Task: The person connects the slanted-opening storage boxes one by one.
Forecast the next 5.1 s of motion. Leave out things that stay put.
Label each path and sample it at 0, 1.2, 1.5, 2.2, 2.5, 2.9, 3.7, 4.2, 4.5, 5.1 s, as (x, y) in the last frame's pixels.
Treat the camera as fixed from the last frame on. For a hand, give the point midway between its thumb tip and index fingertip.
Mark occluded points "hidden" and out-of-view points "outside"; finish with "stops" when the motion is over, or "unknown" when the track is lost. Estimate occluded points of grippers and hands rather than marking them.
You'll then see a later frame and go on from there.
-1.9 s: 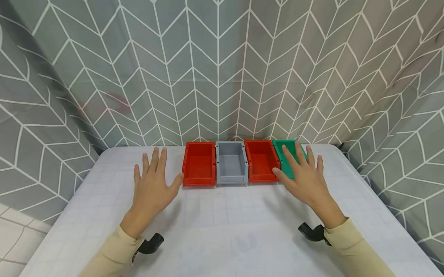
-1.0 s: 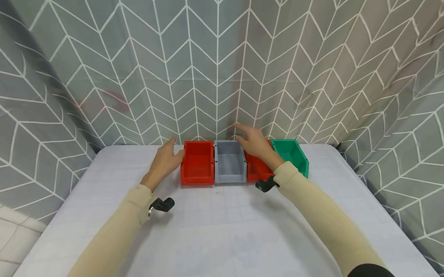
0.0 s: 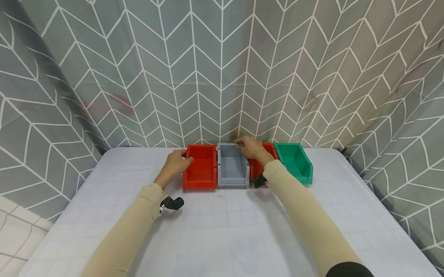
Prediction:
red storage box: (201, 167) (190, 173) (188, 180) (184, 208) (185, 220) (189, 235) stops
gray storage box: (233, 165) (235, 162) (237, 169) (245, 188) (247, 200) (245, 221) (242, 232) (240, 232) stops
left hand: (189, 156) (175, 159) (171, 166) (167, 189) (169, 201) (175, 217) stops
right hand: (234, 145) (238, 138) (238, 142) (246, 155) (247, 165) (244, 182) (240, 194) (238, 195) stops

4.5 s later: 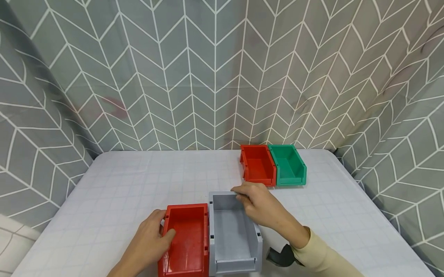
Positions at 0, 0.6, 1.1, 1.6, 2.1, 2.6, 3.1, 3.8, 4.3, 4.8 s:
left hand: (172, 224) (171, 222) (174, 214) stops
right hand: (233, 196) (231, 198) (213, 218) (207, 228) (205, 227) (206, 225) (206, 226) (205, 228) stops

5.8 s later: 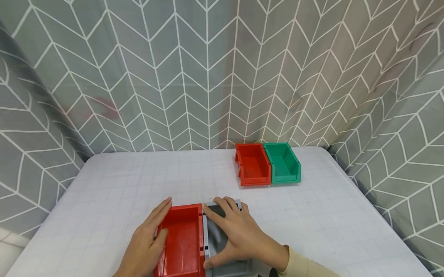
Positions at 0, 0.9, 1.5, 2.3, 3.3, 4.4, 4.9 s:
red storage box: (180, 242) (174, 240) (170, 241) (170, 242) (169, 242) stops
gray storage box: (227, 239) (213, 238) stops
red storage box: (253, 165) (253, 165) (253, 165) (253, 169) (257, 168) (261, 178) (263, 189)
left hand: (168, 215) (162, 219) (160, 220) (160, 219) (159, 219) stops
right hand: (200, 235) (222, 184) (248, 143) (251, 149) (256, 143) (258, 147) (260, 158)

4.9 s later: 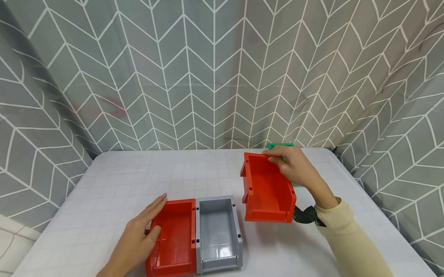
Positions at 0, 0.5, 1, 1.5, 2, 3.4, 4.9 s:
red storage box: (268, 188) (271, 204) (270, 214) (267, 220) (265, 220) (263, 226) (262, 226)
right hand: (266, 158) (265, 170) (263, 179) (260, 184) (258, 185) (245, 206) (237, 216)

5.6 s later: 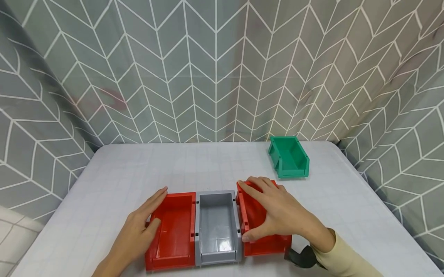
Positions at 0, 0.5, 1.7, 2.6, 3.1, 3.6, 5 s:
red storage box: (171, 231) (173, 231) hidden (172, 232) (171, 230) (165, 229) (161, 230)
red storage box: (264, 218) (264, 220) (263, 222) (261, 225) (260, 224) (251, 221) (251, 221)
right hand: (239, 210) (239, 212) (237, 215) (236, 218) (236, 215) (252, 187) (292, 142)

